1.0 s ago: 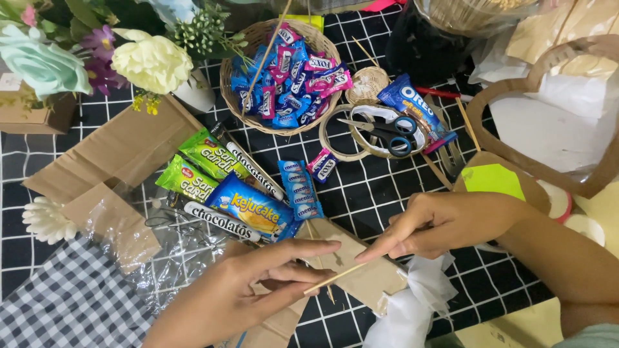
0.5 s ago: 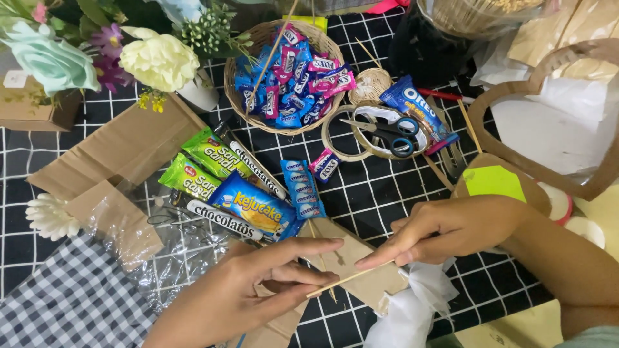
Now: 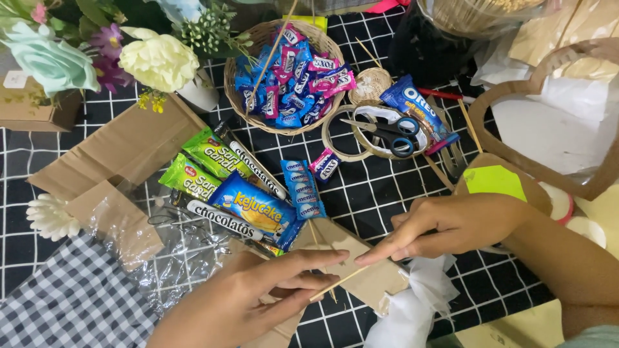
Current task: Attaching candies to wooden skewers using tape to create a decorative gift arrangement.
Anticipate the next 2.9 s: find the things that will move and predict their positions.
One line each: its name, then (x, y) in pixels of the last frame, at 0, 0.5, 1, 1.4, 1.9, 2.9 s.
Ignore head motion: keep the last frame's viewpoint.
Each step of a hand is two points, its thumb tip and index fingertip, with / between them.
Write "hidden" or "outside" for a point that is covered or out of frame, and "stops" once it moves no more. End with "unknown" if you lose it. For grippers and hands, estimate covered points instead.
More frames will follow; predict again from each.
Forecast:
short wooden skewer: (348, 276) (340, 267) (341, 229) (328, 214) (324, 211) (321, 211)
left hand: (319, 302)/(350, 248) (309, 289)/(342, 241) (250, 246)/(248, 210) (318, 225)/(319, 210) (285, 218)/(301, 206) (281, 213)/(300, 207)
right hand: (401, 253)/(360, 259) (393, 245)/(350, 250) (395, 228)/(354, 225) (380, 230)/(346, 223) (368, 227)/(374, 239) (366, 226)/(366, 229)

